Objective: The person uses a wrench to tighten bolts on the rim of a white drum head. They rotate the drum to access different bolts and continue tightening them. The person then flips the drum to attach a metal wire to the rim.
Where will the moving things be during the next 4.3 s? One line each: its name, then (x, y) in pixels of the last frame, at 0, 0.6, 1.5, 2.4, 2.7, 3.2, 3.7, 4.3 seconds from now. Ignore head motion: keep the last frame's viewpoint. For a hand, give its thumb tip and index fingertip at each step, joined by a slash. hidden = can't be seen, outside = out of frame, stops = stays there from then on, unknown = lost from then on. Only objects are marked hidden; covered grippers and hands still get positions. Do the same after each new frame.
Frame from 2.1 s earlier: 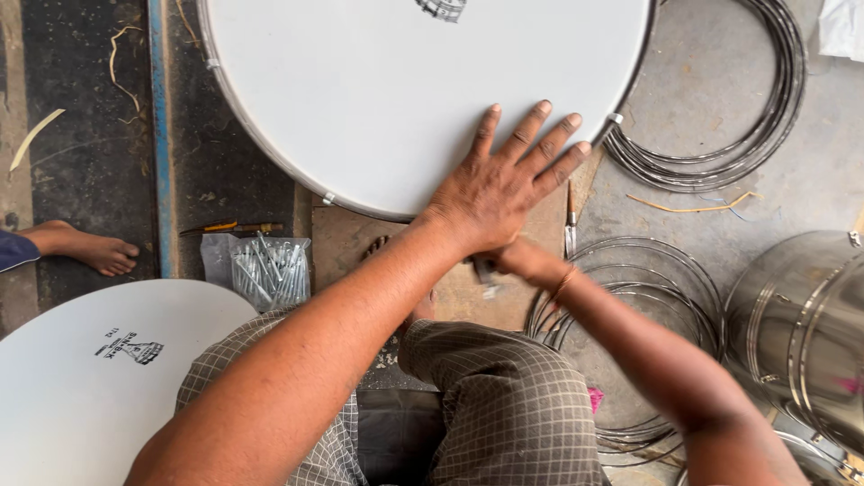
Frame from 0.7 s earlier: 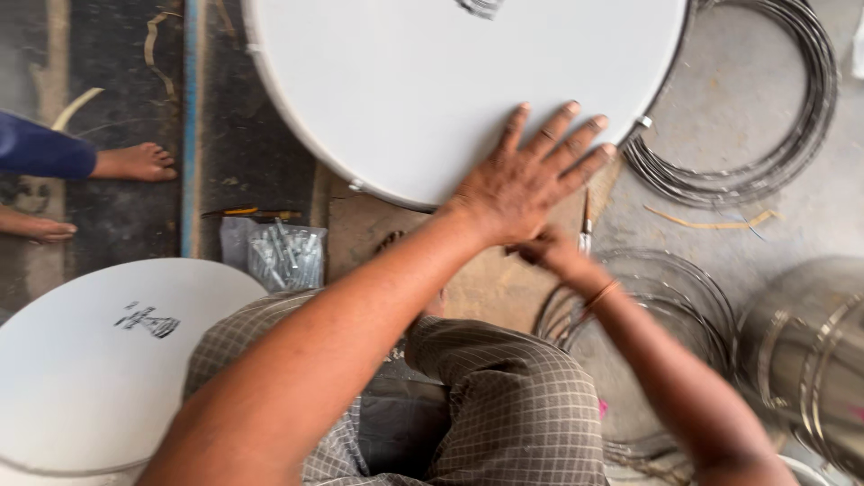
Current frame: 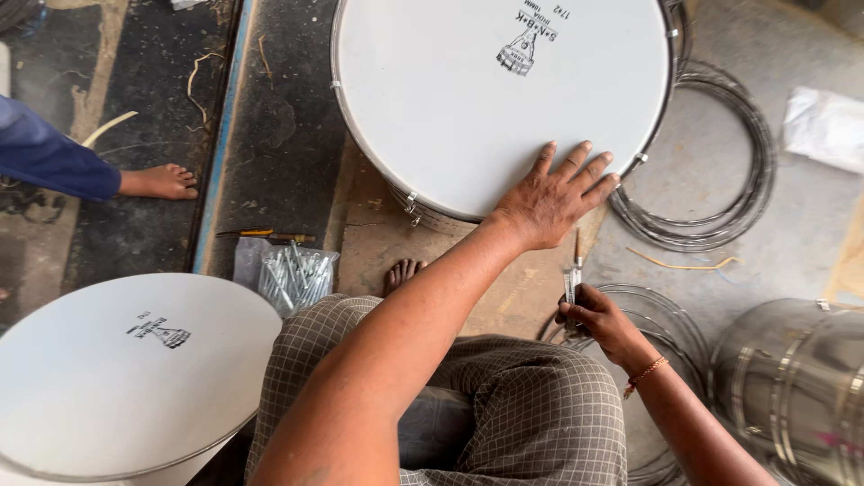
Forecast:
steel drum with white head: (499, 94) (507, 94) (375, 81) (536, 139) (530, 133) (485, 135) (496, 143) (491, 266)
small steel wrench: (571, 290) (683, 193) (569, 91) (524, 40) (427, 75) (375, 131) (374, 148) (551, 109)
white drum head with logo: (132, 371) (132, 371) (132, 371) (132, 371) (132, 371) (132, 371) (132, 371) (193, 350)
left hand: (570, 209)/(613, 175) (598, 209)/(620, 192) (179, 9)/outside (374, 166)/(369, 166) (380, 163)/(380, 164) (226, 45)/(184, 34) outside (109, 337)/(68, 343)
right hand: (564, 303)/(563, 307) (674, 196)/(667, 201) (552, 85)/(552, 92) (488, 81)/(502, 36) (414, 113)/(428, 80) (371, 165)/(377, 125) (372, 169)/(376, 131) (520, 116)/(521, 106)

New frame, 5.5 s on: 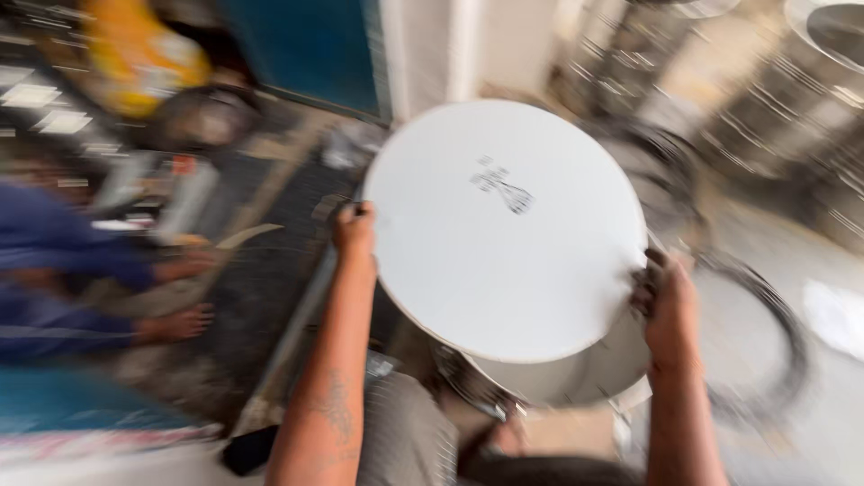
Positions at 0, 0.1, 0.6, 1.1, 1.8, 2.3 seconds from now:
small steel wrench: (653, 263) (669, 275) (715, 326) (708, 325) (703, 328) (701, 328)
white drum head with logo: (504, 229) (519, 233) (543, 283) stops
left hand: (366, 201)/(369, 205) (394, 212)/(397, 216) (427, 243)/(423, 247) (427, 245)/(418, 245) (426, 250)/(418, 256) (423, 252)/(417, 256)
right hand: (672, 257)/(648, 257) (672, 266)/(665, 273) (694, 318)/(697, 326) (687, 316)/(691, 331) (687, 323)/(686, 336) (684, 324)/(686, 333)

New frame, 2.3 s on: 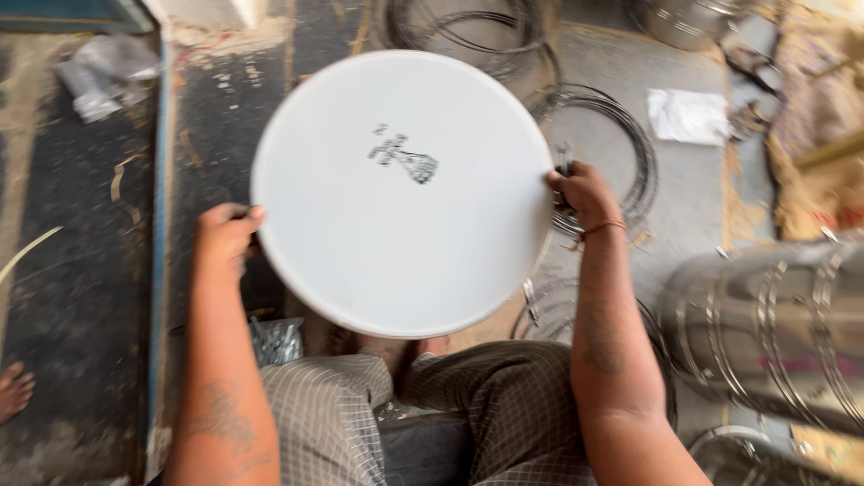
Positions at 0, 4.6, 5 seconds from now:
small steel wrench: (563, 171) (506, 291) (506, 291)
white drum head with logo: (402, 193) (441, 174) (441, 174)
metal wire hoop: hidden (572, 170) (602, 134)
right hand: (548, 173)/(552, 180) (533, 205)/(535, 203) (638, 163)/(638, 164)

